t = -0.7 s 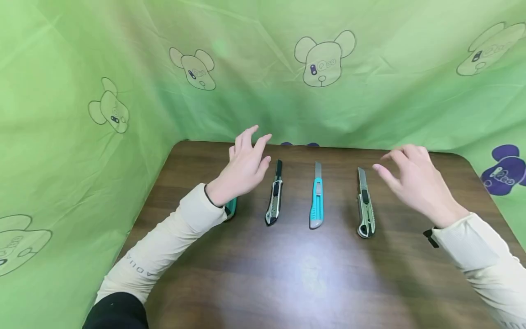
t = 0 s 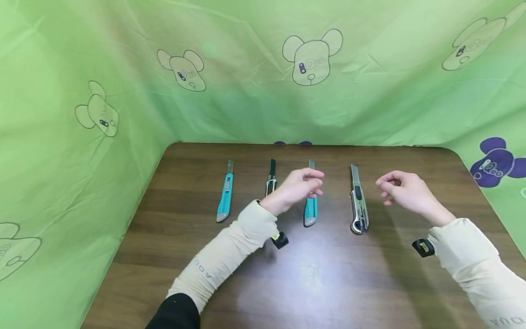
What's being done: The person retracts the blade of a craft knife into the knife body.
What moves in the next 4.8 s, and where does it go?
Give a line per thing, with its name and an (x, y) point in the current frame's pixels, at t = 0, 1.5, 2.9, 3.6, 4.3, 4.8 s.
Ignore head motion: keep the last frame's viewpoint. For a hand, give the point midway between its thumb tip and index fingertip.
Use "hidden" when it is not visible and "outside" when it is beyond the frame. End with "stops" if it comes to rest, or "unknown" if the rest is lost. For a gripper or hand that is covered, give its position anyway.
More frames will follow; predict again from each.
large silver craft knife: (358, 202) (358, 201) (357, 191) (351, 195) (343, 197) (344, 199)
left hand: (329, 181) (366, 222) (368, 222) (364, 232) (355, 234) (357, 236)
right hand: (385, 184) (370, 209) (365, 203) (360, 197) (349, 189) (345, 188)

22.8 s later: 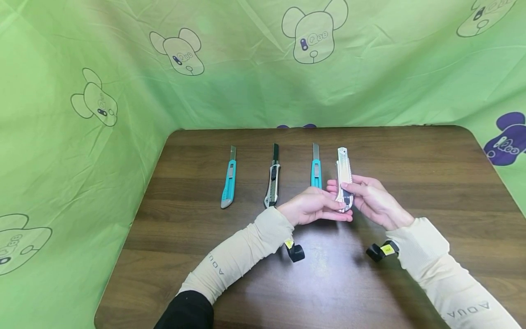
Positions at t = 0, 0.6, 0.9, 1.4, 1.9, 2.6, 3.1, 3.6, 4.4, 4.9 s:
large silver craft knife: (344, 179) (345, 180) (345, 180) (343, 182) (345, 183) (348, 188) (347, 191) (360, 189) (368, 181) (365, 181)
left hand: (355, 204) (355, 205) (355, 206) (355, 209) (355, 212) (357, 220) (354, 223) (330, 188) (328, 198) (328, 199)
right hand: (345, 182) (345, 183) (345, 183) (343, 185) (347, 186) (353, 198) (352, 199) (366, 195) (376, 187) (373, 187)

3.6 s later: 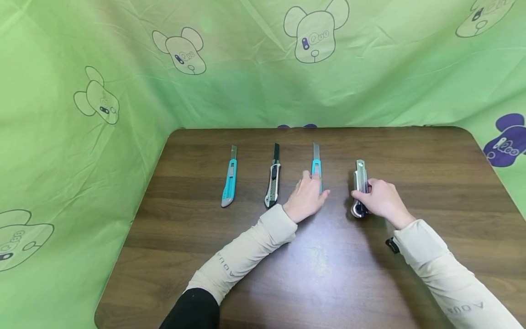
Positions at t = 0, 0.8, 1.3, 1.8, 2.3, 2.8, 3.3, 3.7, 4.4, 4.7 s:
large silver craft knife: (361, 187) (369, 180) (365, 180) (365, 179) (366, 170) stops
wide turquoise craft knife: (316, 171) (316, 171) (317, 173) (318, 172) (318, 171) (321, 174) (322, 173) (320, 169) (326, 173) (326, 175)
left hand: (330, 187) (328, 197) (328, 198) (328, 198) (328, 192) (330, 196) (330, 191) (337, 188) (344, 200) (343, 206)
right hand: (366, 194) (377, 186) (374, 187) (373, 186) (350, 175) (344, 179) (342, 178) (338, 173) (332, 164) (330, 166)

